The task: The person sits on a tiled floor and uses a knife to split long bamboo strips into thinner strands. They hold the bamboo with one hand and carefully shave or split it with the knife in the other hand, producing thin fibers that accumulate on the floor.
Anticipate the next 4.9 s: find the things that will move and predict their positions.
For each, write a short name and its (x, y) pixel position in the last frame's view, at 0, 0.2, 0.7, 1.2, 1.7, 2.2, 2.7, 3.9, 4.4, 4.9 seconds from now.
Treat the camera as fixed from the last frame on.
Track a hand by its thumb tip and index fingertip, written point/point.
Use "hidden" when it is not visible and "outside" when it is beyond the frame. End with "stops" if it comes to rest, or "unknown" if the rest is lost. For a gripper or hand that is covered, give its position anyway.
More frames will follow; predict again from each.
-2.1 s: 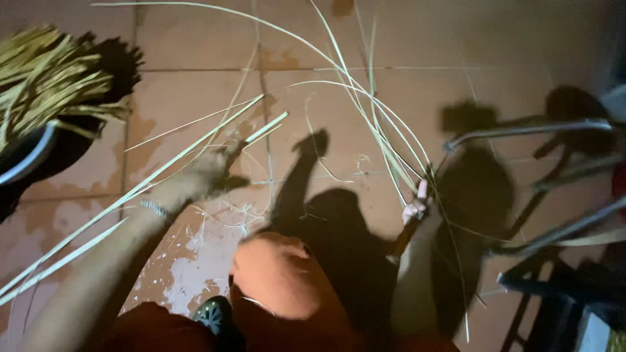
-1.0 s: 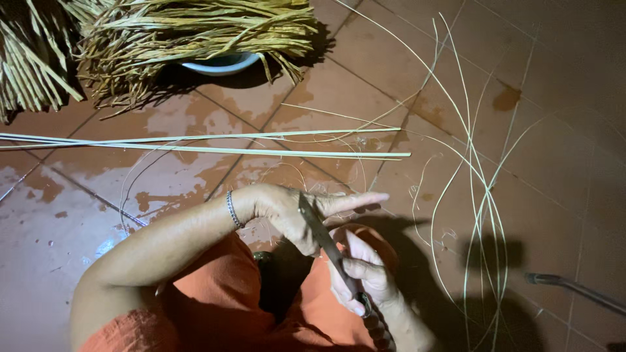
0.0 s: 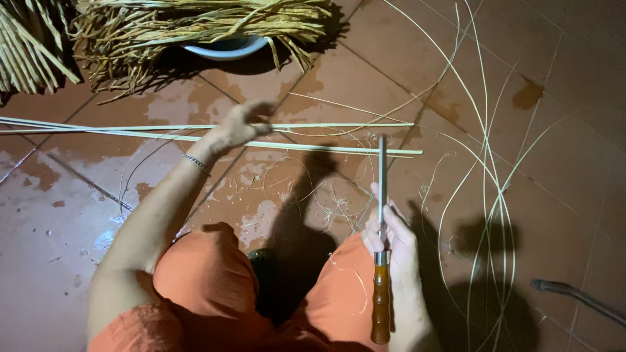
knife with wooden handle: (381, 244) (389, 237) (391, 223) (389, 218) (393, 216) (358, 238) (388, 216) (337, 235) (354, 222) (361, 227)
thin flexible bamboo strip: (331, 135) (331, 135) (331, 135) (335, 130) (326, 101) (336, 112) (346, 162) (347, 166) (339, 162) (337, 164)
left hand: (269, 130)/(275, 104) (240, 131)/(241, 122) (270, 132)/(273, 128) (282, 131)/(285, 127) (280, 121)/(282, 116) (293, 134)/(296, 132) (265, 172)/(278, 179) (303, 167)/(304, 169) (289, 167)/(288, 169) (282, 171)/(285, 172)
right hand: (389, 209)/(375, 188) (397, 202)/(385, 184) (400, 208)/(388, 190) (393, 209)/(384, 194) (397, 212)/(385, 192) (365, 199)/(352, 171) (403, 184)/(402, 141) (345, 208)/(335, 169) (364, 195)/(363, 156) (371, 196)/(362, 167)

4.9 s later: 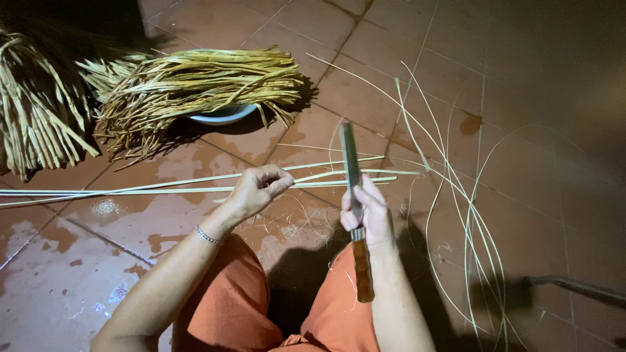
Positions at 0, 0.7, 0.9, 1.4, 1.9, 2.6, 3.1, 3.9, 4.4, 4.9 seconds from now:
knife with wooden handle: (356, 217) (336, 227) (338, 223) (344, 216) (341, 223) (346, 233) (349, 233) (371, 248) (382, 228) (373, 233)
thin flexible bamboo strip: (331, 173) (334, 182) (336, 178) (338, 176) (341, 176) (342, 182) (341, 182) (341, 178) (336, 183) (337, 184)
left hand: (289, 182)/(291, 185) (294, 183)/(292, 181) (299, 189)/(295, 185) (310, 190)/(305, 189) (307, 186)/(301, 185) (303, 185)/(302, 182) (308, 193)/(308, 188) (301, 189)/(306, 185) (274, 192)/(275, 204) (273, 197)/(277, 201)
right hand: (359, 188)/(349, 172) (332, 203)/(338, 172) (336, 200)/(341, 171) (344, 193)/(350, 166) (325, 207)/(355, 166) (335, 210)/(347, 175) (338, 209)/(347, 180) (375, 206)/(357, 191) (393, 195)/(389, 172) (382, 202)/(372, 174)

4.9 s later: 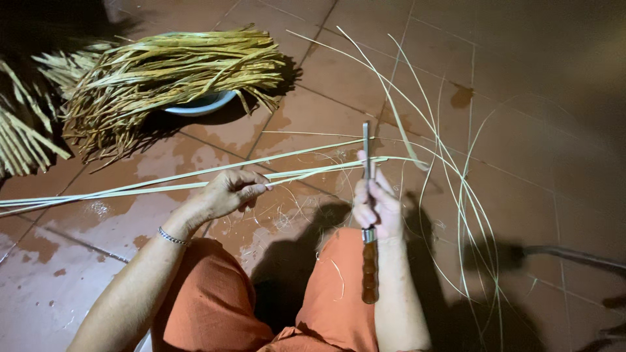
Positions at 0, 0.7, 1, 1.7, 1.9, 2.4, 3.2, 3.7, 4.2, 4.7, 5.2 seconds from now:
knife with wooden handle: (368, 217) (334, 229) (335, 229) (355, 228) (346, 234) (321, 237) (336, 228) (307, 237) (321, 231) (324, 228) (306, 236)
thin flexible bamboo strip: (328, 169) (325, 170) (326, 170) (331, 169) (326, 172) (321, 188) (320, 188) (306, 191) (306, 194) stops
left hand: (262, 189)/(267, 192) (292, 177)/(290, 175) (294, 177)/(292, 175) (292, 181)/(290, 178) (295, 182)/(293, 183) (302, 196)/(306, 191) (263, 208)/(261, 207) (281, 207)/(288, 201) (269, 213)/(271, 214) (244, 216)/(248, 213) (277, 214)/(284, 210)
right hand: (375, 184)/(363, 156) (330, 197)/(325, 170) (332, 196)/(329, 169) (354, 191)/(352, 169) (346, 196)/(334, 179) (315, 206)/(311, 193) (336, 194)/(331, 192) (301, 207)/(298, 200) (316, 201)/(310, 197) (321, 196)/(312, 184) (299, 208)/(294, 198)

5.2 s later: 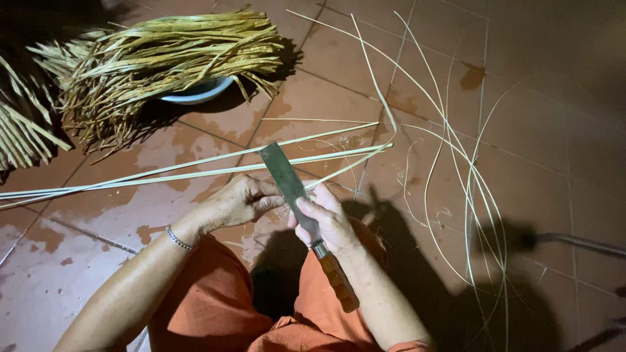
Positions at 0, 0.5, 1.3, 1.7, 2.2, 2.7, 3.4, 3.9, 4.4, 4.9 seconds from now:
knife with wooden handle: (310, 229) (323, 224) (311, 233) (322, 224) (327, 219) (330, 216) (310, 229) (327, 219) (318, 211) (251, 234)
thin flexible bamboo strip: (305, 188) (303, 187) (305, 190) (302, 188) (305, 184) (307, 182) (302, 187) (299, 188) (277, 180) (225, 199)
left hand: (280, 206)/(288, 201) (262, 206)/(269, 199) (279, 204)/(287, 196) (268, 205)/(275, 196) (248, 209)/(259, 198) (238, 210)/(247, 199) (279, 205)/(290, 196) (254, 208)/(268, 196) (195, 212)/(212, 191) (221, 211)/(224, 198)
right hand: (303, 200)/(297, 189) (320, 191)/(313, 190) (302, 201)/(296, 192) (319, 192)/(313, 190) (327, 185)/(321, 183) (330, 185)/(326, 181) (304, 198)/(300, 191) (325, 188)/(319, 185) (315, 180)/(314, 177) (232, 211)/(236, 196)

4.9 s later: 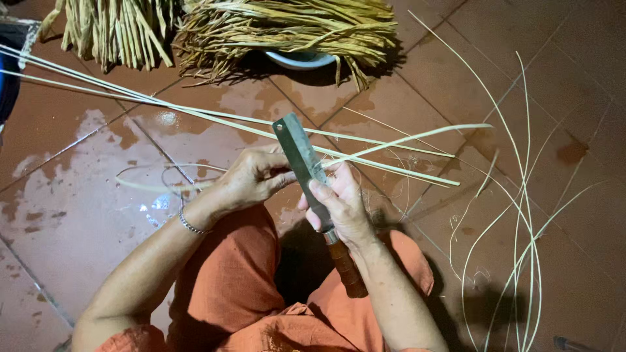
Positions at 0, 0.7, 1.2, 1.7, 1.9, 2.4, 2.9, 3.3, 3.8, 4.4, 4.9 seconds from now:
knife with wooden handle: (320, 210) (354, 201) (330, 207) (338, 205) (339, 202) (344, 198) (328, 205) (330, 205) (349, 198) (345, 197) (332, 207)
thin flexible bamboo strip: (308, 168) (322, 166) (316, 169) (314, 171) (313, 168) (316, 161) (305, 172) (302, 173) (311, 168) (307, 163) (309, 171)
left hand: (299, 178)/(306, 167) (262, 179)/(275, 169) (309, 178)/(318, 168) (291, 182)/(292, 175) (283, 182)/(285, 175) (271, 173)/(282, 163) (292, 183)/(292, 175) (283, 185)/(283, 178) (273, 186)/(278, 178) (270, 184)/(279, 159) (301, 179)/(311, 169)
right hand: (313, 182)/(317, 169) (356, 173)/(355, 163) (327, 180)/(329, 165) (334, 175)/(332, 164) (338, 174)/(333, 161) (342, 169)/(344, 157) (324, 176)/(320, 166) (327, 177)/(322, 161) (347, 167)/(345, 159) (343, 167)/(345, 158) (328, 179)/(325, 162)

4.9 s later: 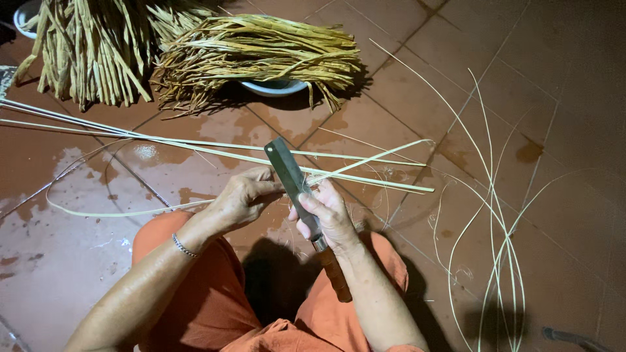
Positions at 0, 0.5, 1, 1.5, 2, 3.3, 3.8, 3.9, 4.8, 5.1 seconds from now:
knife with wooden handle: (310, 222) (327, 213) (314, 216) (307, 219) (324, 213) (325, 212) (299, 227) (300, 225) (321, 214) (296, 229)
thin flexible bamboo strip: (286, 190) (282, 189) (280, 186) (277, 191) (274, 190) (268, 189) (262, 198) (263, 198) (263, 193) (260, 198)
left hand: (279, 198)/(288, 188) (251, 202)/(258, 194) (264, 203)/(272, 184) (269, 202)/(277, 191) (246, 204)/(254, 193) (244, 201)/(250, 192) (270, 204)/(279, 194) (267, 206)/(275, 197) (244, 203)/(250, 195) (270, 203)/(278, 194)
right hand: (304, 195)/(301, 179) (325, 184)/(322, 176) (308, 190)/(310, 171) (299, 191)/(299, 182) (321, 186)/(319, 179) (321, 185)/(317, 174) (288, 202)/(287, 190) (291, 201)/(289, 189) (317, 189)/(311, 175) (287, 206)/(287, 192)

